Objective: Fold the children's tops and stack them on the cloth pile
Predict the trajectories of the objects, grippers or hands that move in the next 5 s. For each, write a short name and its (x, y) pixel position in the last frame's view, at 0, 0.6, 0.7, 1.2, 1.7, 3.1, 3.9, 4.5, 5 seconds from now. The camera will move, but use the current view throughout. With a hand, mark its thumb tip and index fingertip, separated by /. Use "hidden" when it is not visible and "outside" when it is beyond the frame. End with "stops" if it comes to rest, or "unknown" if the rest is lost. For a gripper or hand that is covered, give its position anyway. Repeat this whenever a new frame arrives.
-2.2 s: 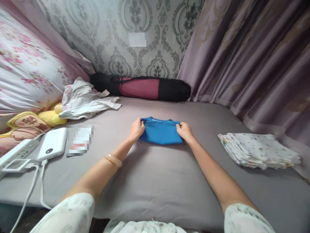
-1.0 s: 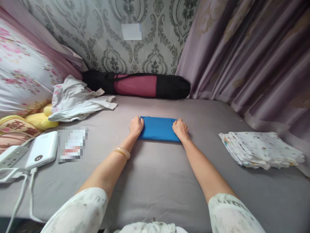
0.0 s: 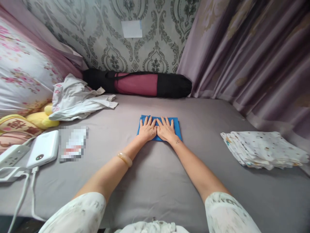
left hand: (156, 126)/(155, 119) (156, 126)/(148, 117) stops
right hand: (158, 127)/(157, 119) (162, 123)/(170, 118) (163, 123)/(171, 118) (168, 124)/(171, 118) (166, 124)/(171, 118) (153, 125)/(157, 118) (144, 123)/(147, 117) (138, 122)/(141, 116) (136, 129)/(139, 121)

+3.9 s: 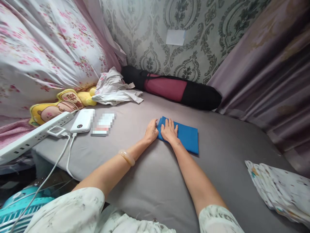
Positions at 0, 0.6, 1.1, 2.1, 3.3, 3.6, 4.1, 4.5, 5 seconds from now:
blue children's top: (178, 135) (178, 135) (178, 135) (175, 134) (176, 135) (175, 135) (175, 135) (177, 133) (186, 118)
left hand: (155, 126)/(158, 120) (151, 126)/(155, 119) (151, 124)/(155, 119) (166, 132)/(166, 125) (169, 121)/(166, 122) (168, 123)/(166, 122) (167, 123)/(167, 122) (170, 120)/(170, 117) (169, 111)/(172, 110)
right hand: (163, 125)/(167, 119) (158, 122)/(162, 117) (155, 127)/(158, 121) (174, 131)/(177, 124) (191, 129)/(189, 131) (189, 131)/(188, 128) (189, 131)/(188, 130) (194, 128)/(194, 124) (208, 128)/(199, 125)

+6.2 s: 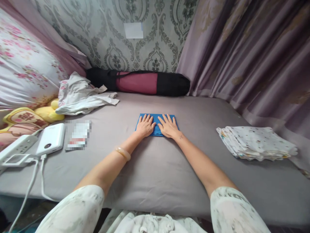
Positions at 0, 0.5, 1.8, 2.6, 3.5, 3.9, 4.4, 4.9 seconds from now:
left hand: (155, 123)/(153, 117) (155, 124)/(153, 117) (156, 120)/(154, 115) (147, 123)/(144, 117) (135, 119)/(137, 115) (133, 118)/(136, 115) (129, 115)/(135, 115) (144, 121)/(144, 117)
right hand: (159, 124)/(159, 116) (158, 124)/(159, 118) (160, 119)/(160, 113) (167, 122)/(171, 117) (150, 123)/(153, 116) (146, 123)/(150, 117) (135, 125)/(138, 118) (159, 121)/(161, 114)

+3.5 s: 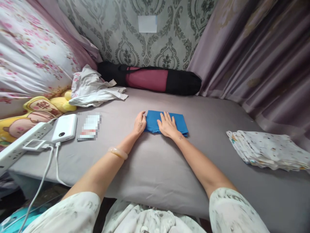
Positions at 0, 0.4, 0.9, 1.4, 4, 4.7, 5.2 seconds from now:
blue children's top: (165, 123) (165, 124) (166, 123) (163, 123) (204, 118) (287, 143) (282, 144)
left hand: (144, 116)/(146, 112) (142, 115)/(144, 112) (138, 112)/(143, 112) (153, 119)/(153, 114) (198, 112)/(191, 111) (270, 137)/(261, 136) (263, 140)/(256, 134)
right hand: (158, 121)/(162, 114) (154, 121)/(158, 116) (143, 122)/(146, 115) (168, 120)/(169, 113) (225, 117)/(222, 119) outside outside

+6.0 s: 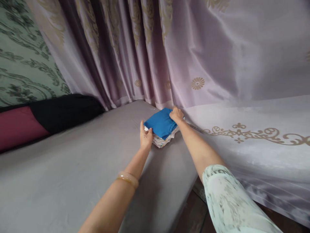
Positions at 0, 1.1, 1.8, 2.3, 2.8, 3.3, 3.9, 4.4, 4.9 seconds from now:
left hand: (151, 128)/(144, 122) (162, 136)/(152, 127) (68, 175)/(68, 170) (11, 204)/(16, 199) (9, 207)/(10, 205) outside unknown
right hand: (172, 112)/(172, 110) (169, 114)/(170, 113) (153, 122)/(152, 116) unknown

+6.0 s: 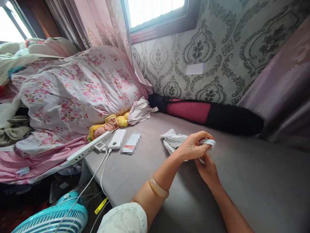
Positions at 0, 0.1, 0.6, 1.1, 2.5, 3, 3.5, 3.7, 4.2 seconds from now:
white long-sleeved baby top: (178, 142) (177, 143) (181, 144) (191, 148) (205, 176) (210, 169) (214, 165) stops
left hand: (209, 147)/(215, 143) (209, 147)/(215, 144) (200, 142)/(206, 139) (189, 137)/(192, 136) (210, 155)/(205, 164) (197, 143)/(196, 150) (195, 149)/(193, 150) (192, 142)/(193, 144) (204, 147)/(199, 149)
right hand: (195, 155)/(196, 149) (195, 155)/(195, 151) (194, 156)/(193, 152) (222, 151)/(216, 149) (214, 161)/(209, 160) (233, 158)/(230, 160) (248, 157)/(244, 158) (247, 158)/(244, 159) (246, 159)/(241, 159)

